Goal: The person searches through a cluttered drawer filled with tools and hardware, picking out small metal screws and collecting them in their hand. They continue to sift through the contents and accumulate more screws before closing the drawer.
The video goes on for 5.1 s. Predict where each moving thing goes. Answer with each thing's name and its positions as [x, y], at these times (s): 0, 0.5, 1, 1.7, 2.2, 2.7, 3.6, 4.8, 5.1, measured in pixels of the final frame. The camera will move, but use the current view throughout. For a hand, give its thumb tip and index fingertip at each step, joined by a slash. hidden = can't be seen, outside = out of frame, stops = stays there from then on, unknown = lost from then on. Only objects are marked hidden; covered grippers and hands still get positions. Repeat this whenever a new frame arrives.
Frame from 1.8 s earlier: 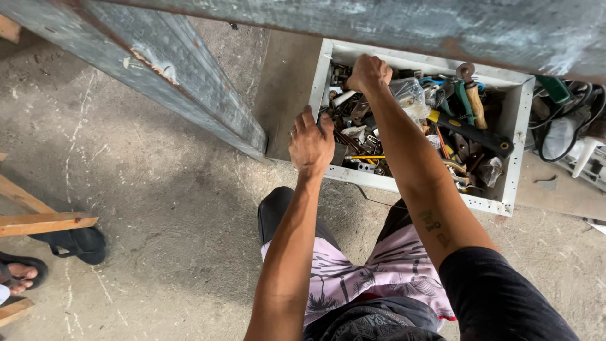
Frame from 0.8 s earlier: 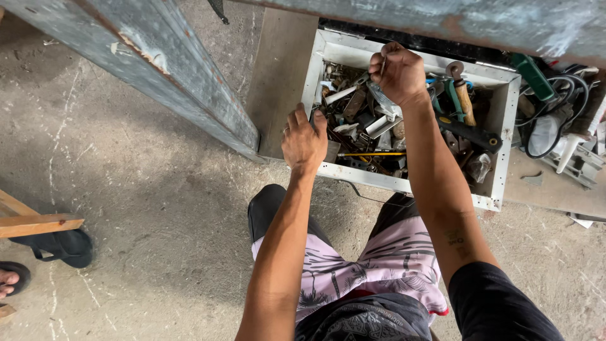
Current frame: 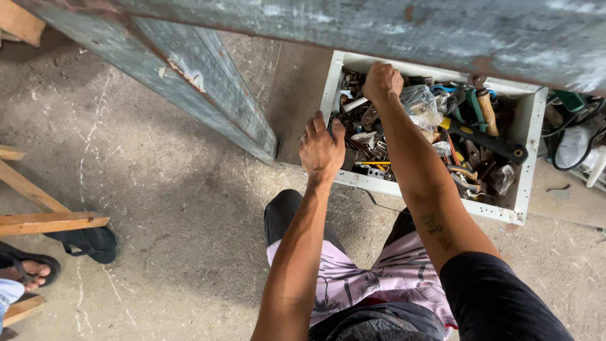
short white plastic tube: [354, 104] [354, 104] [354, 104] [354, 104] [351, 107] [368, 158] stops
left hand: [336, 124]/[318, 115] [337, 123]/[318, 114] [338, 124]/[320, 113] [338, 122]/[320, 113] [337, 123]/[319, 114] [334, 123]/[319, 113] [322, 125]/[313, 114] [323, 122]/[315, 113] [327, 121]/[318, 114]
right hand: [376, 82]/[377, 82] [368, 88]/[370, 82] [373, 86]/[367, 78] [377, 87]/[372, 77] [360, 107]/[361, 98] [398, 147]/[395, 153] [354, 113]/[352, 110] [340, 105]/[345, 100] [348, 108]/[346, 98]

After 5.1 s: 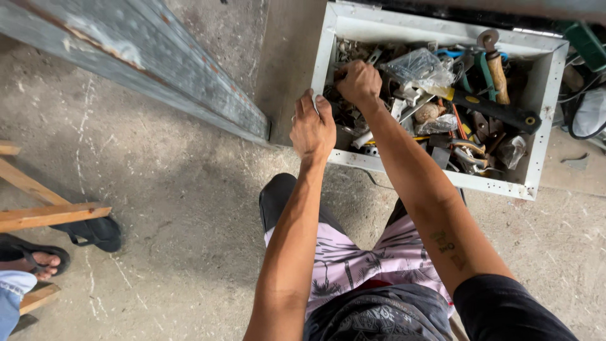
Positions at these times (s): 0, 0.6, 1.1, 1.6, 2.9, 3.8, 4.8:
left hand: [320, 97]/[310, 89] [322, 96]/[310, 88] [316, 97]/[305, 88] [315, 113]/[312, 99] [324, 124]/[319, 142] [317, 126]/[315, 143] [308, 148]/[315, 170]
right hand: [345, 80]/[343, 68] [340, 86]/[347, 82] [385, 54]/[386, 60] [451, 138]/[440, 134] [350, 73]/[342, 68] [349, 85]/[335, 74] [338, 194]/[333, 189]

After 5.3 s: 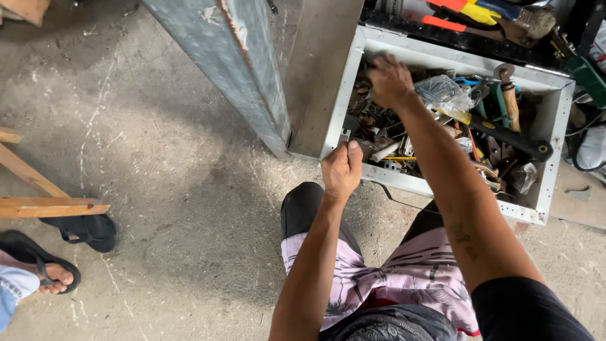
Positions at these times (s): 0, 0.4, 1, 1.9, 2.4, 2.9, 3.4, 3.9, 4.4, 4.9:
left hand: [353, 144]/[350, 158] [353, 143]/[349, 160] [351, 144]/[348, 162] [352, 144]/[347, 162] [353, 145]/[347, 161] [351, 146]/[346, 162] [351, 145]/[346, 162] [343, 171]/[352, 187] [341, 139]/[344, 153] [332, 134]/[337, 149]
right hand: [376, 86]/[369, 77] [370, 75]/[368, 67] [376, 73]/[365, 66] [374, 79]/[364, 67] [381, 72]/[375, 67] [387, 79]/[372, 74] [380, 85]/[377, 78] [402, 187]/[395, 181] [367, 129]/[366, 117] [438, 151]/[427, 157]

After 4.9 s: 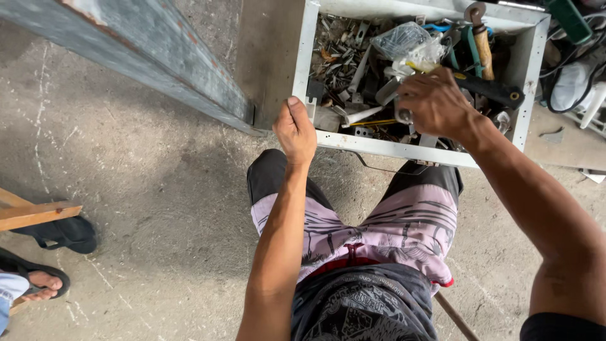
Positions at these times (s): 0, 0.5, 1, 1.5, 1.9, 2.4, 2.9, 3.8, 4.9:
tapered translucent plastic nozzle: [360, 70] [360, 70] [360, 70] [360, 70] [360, 70] [360, 70] [337, 52] [328, 47] [328, 47]
white metal bracket: [388, 91] hidden hidden hidden [387, 109] stops
left hand: [295, 98]/[304, 115] [296, 100]/[303, 116] [301, 100]/[306, 117] [302, 100]/[307, 115] [303, 101]/[307, 120] [305, 101]/[308, 119] [305, 99]/[310, 118] stops
right hand: [414, 106]/[402, 114] [353, 84]/[356, 81] [349, 86]/[342, 78] [353, 85]/[347, 78] [351, 46]/[352, 47] [356, 46]/[351, 39] [359, 49]/[353, 48] [360, 26]/[362, 28] [338, 51]/[340, 47]

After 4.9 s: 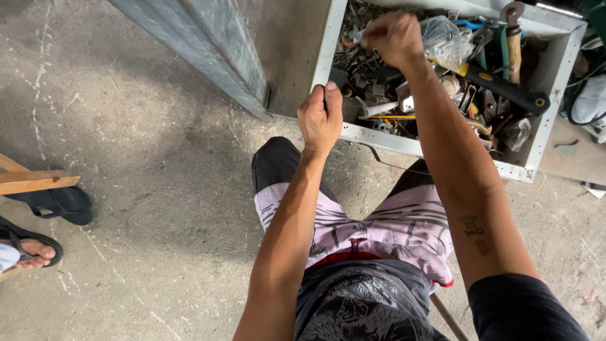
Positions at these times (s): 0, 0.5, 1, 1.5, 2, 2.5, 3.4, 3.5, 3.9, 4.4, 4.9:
right hand: [361, 38]/[363, 34] [366, 74]/[370, 59] [383, 56]/[378, 50] [385, 63]/[374, 62] [370, 51]/[354, 28] [360, 35]/[371, 29] [386, 18]/[389, 16] [391, 21]/[395, 14] [356, 62]/[353, 55] [364, 34]/[361, 32] [393, 28]/[388, 24]

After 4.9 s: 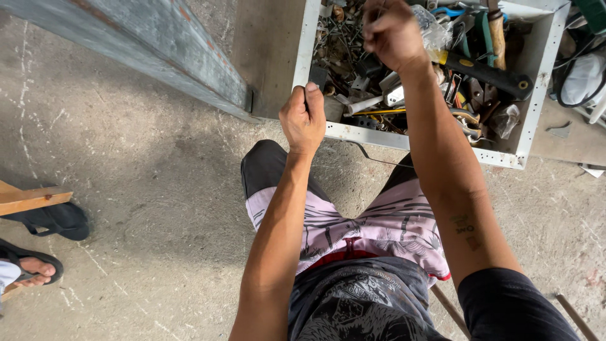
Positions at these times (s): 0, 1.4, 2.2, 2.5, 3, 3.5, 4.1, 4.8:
bunch of small metal screws: hidden hidden hidden hidden hidden hidden [327, 174] [303, 179]
left hand: [313, 85]/[310, 106] [309, 84]/[308, 106] [310, 86]/[309, 109] [310, 86]/[309, 106] [312, 87]/[309, 108] [310, 88]/[309, 108] [309, 155]/[325, 162] [286, 155]/[303, 175]
right hand: [370, 21]/[365, 17] [355, 35]/[344, 30] [383, 22]/[382, 27] [332, 41]/[334, 36] [337, 52]/[334, 38] [340, 41]/[340, 42] [337, 185]/[338, 172] [366, 98]/[365, 92]

